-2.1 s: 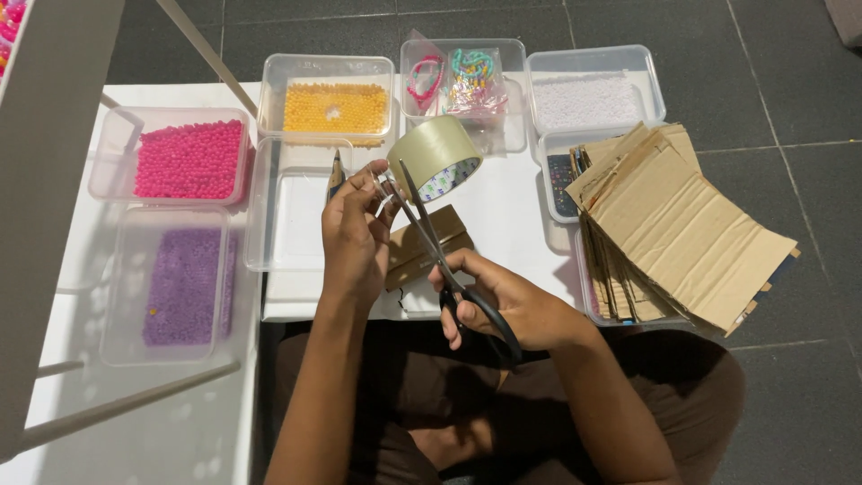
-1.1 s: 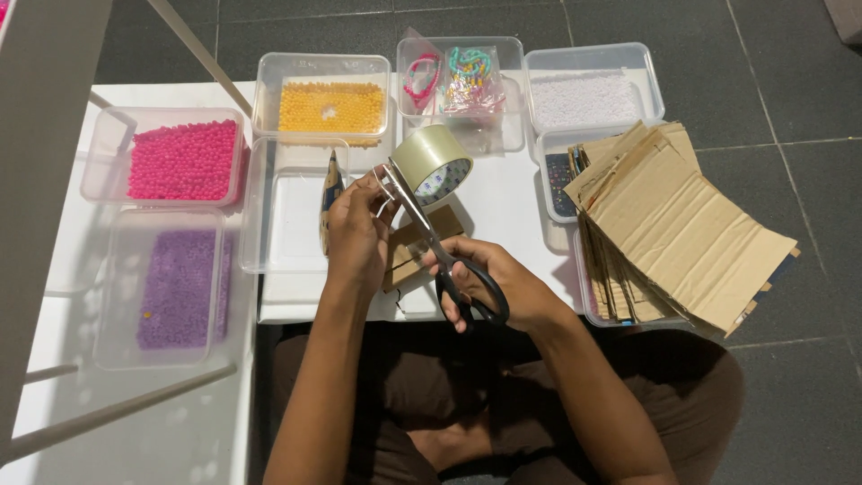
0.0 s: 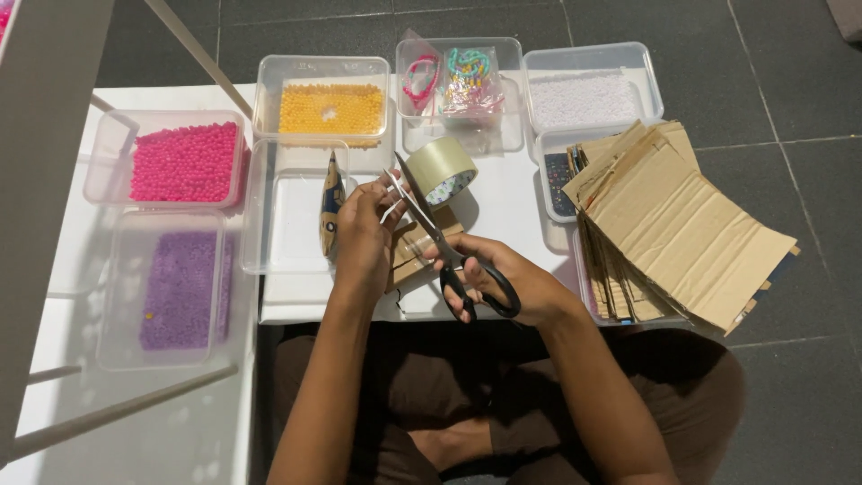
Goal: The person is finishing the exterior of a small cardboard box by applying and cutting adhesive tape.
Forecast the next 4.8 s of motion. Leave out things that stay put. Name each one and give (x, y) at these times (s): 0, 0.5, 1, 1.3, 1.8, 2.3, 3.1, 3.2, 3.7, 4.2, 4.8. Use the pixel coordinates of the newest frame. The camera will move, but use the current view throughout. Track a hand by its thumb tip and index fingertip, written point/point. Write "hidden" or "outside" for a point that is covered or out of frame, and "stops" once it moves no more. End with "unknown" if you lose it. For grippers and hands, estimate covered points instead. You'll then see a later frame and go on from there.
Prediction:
black-handled scissors: (450, 255) (500, 238) (493, 229) (486, 221) (484, 240) stops
strip of clear tape: (395, 198) (404, 214) (419, 234) (426, 235) (433, 242) (437, 242) (446, 242) (448, 239) (445, 231) stops
left hand: (383, 191)/(396, 199) (395, 200)/(400, 209) (407, 222)/(416, 228) (418, 231)/(424, 235) (427, 235)/(433, 236) (425, 237)/(437, 238) (440, 242)/(450, 228) (442, 242)/(447, 224) (436, 234)/(440, 222) (439, 230)/(438, 225) (432, 232)/(431, 233)
right hand: (464, 251)/(429, 257) (474, 257)/(511, 223) (490, 276)/(505, 253) (467, 257)/(474, 234) (440, 259)/(430, 239) (435, 254)/(444, 243) (453, 233)/(455, 234) (457, 231)/(459, 232) (459, 233)/(453, 228) (460, 234)/(448, 226) (463, 231)/(460, 218)

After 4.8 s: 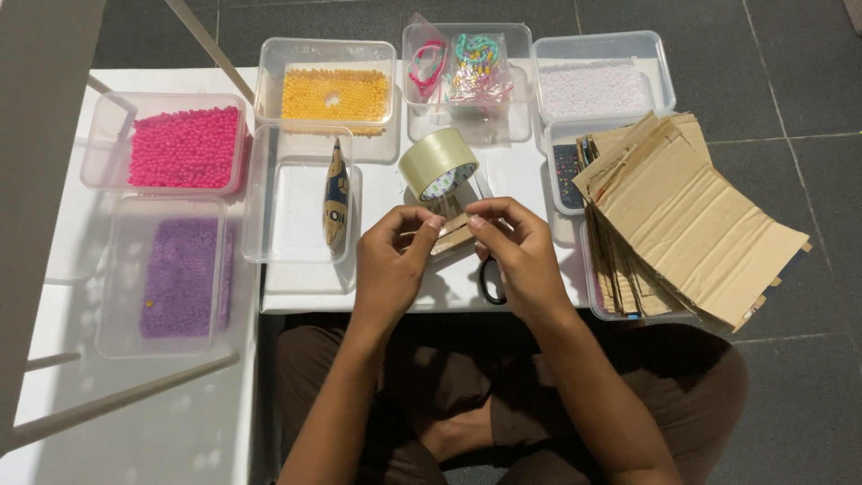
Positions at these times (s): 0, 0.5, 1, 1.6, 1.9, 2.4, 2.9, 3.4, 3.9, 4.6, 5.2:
strip of clear tape: (454, 221) (453, 231) (452, 237) (444, 236) (444, 235) (445, 237) (446, 238) (450, 235) (441, 239) stops
left hand: (438, 222)/(437, 224) (447, 233)/(446, 234) (446, 267)/(443, 228) (439, 268)/(431, 218) (441, 268)/(432, 219) (438, 270)/(443, 230) (437, 265)/(447, 246) (439, 258)/(447, 245) (431, 253)/(448, 246) (433, 260)/(454, 251) (428, 261)/(447, 266)
right hand: (470, 222)/(466, 209) (460, 229)/(464, 226) (465, 239)/(465, 238) (465, 243)/(463, 240) (463, 241)/(464, 238) (459, 241)/(462, 239) (465, 240)/(463, 243) (469, 230)/(476, 229) (484, 246)/(443, 238) (485, 248)/(442, 223) (489, 257)/(444, 218)

